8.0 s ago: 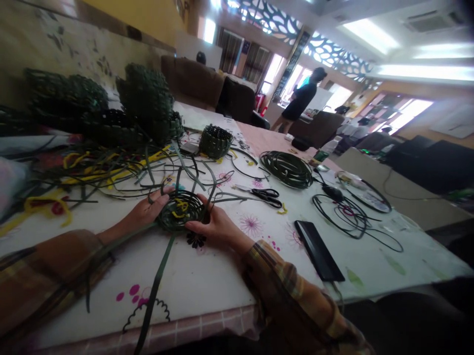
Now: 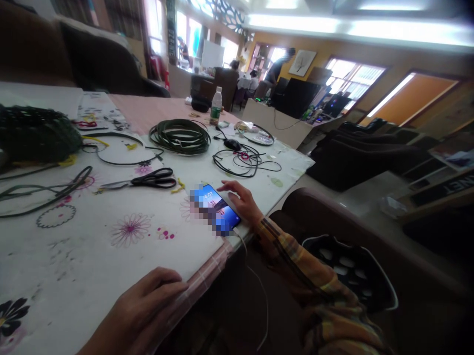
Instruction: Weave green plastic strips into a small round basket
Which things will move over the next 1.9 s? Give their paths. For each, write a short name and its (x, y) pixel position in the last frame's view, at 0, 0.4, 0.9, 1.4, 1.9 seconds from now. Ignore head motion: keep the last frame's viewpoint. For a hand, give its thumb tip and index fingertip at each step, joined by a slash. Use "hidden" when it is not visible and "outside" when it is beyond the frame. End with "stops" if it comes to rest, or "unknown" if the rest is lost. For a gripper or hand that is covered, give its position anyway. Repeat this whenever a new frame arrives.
left hand: (172, 307)/(193, 286) (172, 309)/(191, 289) (177, 307)/(192, 293) stops
right hand: (229, 195)/(221, 188) (232, 205)/(223, 199) (227, 207)/(214, 204) (232, 199)/(226, 200) (231, 200)/(224, 202)

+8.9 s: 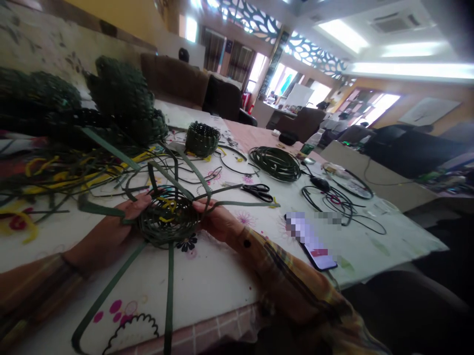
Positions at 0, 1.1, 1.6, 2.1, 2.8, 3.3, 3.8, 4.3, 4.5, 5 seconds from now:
partly woven green strip basket with yellow center: (170, 217) (168, 230) (158, 208) (160, 206) (163, 197) (170, 195) (162, 193) (172, 203) (171, 203) (161, 188)
right hand: (193, 204)/(194, 210) (184, 208)/(176, 201) (185, 210)/(175, 199) (185, 207)/(177, 200) (187, 209)/(183, 195) (186, 211)/(186, 209) (195, 202)/(191, 197) (189, 203)/(188, 184) (190, 204)/(188, 185) (192, 198)/(190, 183)

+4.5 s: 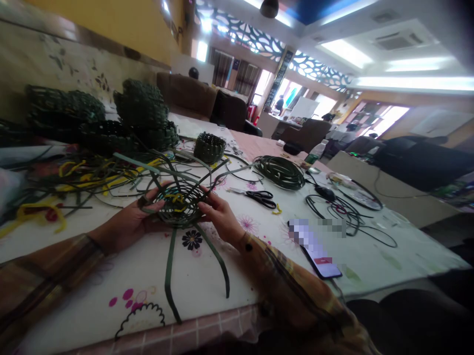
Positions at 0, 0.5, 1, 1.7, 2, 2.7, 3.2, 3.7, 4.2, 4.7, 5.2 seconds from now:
partly woven green strip basket with yellow center: (181, 203) (173, 190) (158, 153) (181, 197) (176, 193) (181, 188) (183, 191) (187, 198) (187, 208) (173, 223) (171, 234)
left hand: (170, 201)/(170, 183) (156, 184)/(164, 173) (160, 194)/(171, 178) (172, 208)/(184, 184) (160, 203)/(153, 191) (164, 201)/(169, 206) (171, 207)/(165, 214) (176, 220)/(174, 219) (177, 232)/(160, 240) (176, 240)/(156, 252) (176, 212)/(186, 200)
right hand: (197, 205)/(196, 188) (199, 200)/(198, 186) (218, 186)/(217, 180) (191, 228)/(193, 219) (193, 235)/(185, 227) (191, 224)/(186, 227) (198, 228)/(210, 237) (208, 236)/(216, 244) (217, 231)/(223, 233) (166, 212)/(165, 198) (167, 221)/(165, 206)

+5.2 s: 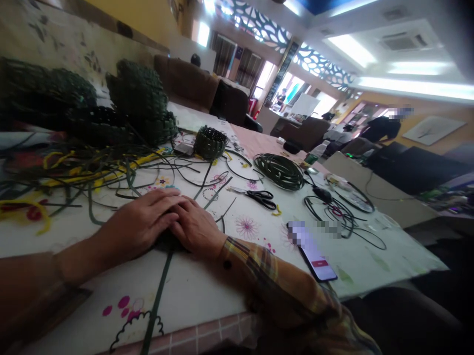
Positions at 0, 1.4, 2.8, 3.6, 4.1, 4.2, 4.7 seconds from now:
partly woven green strip basket with yellow center: (170, 237) hidden hidden hidden hidden hidden (188, 229)
left hand: (176, 214)/(187, 202) (190, 219)/(204, 212) (190, 234)/(199, 223) (188, 228)/(196, 220) (187, 227)/(197, 212) (188, 225)/(198, 210) (197, 235)/(202, 217)
right hand: (165, 222)/(164, 206) (165, 232)/(160, 209) (163, 232)/(163, 202) (163, 229)/(162, 203) (164, 227)/(163, 202) (165, 224)/(162, 203) (232, 181)/(222, 172)

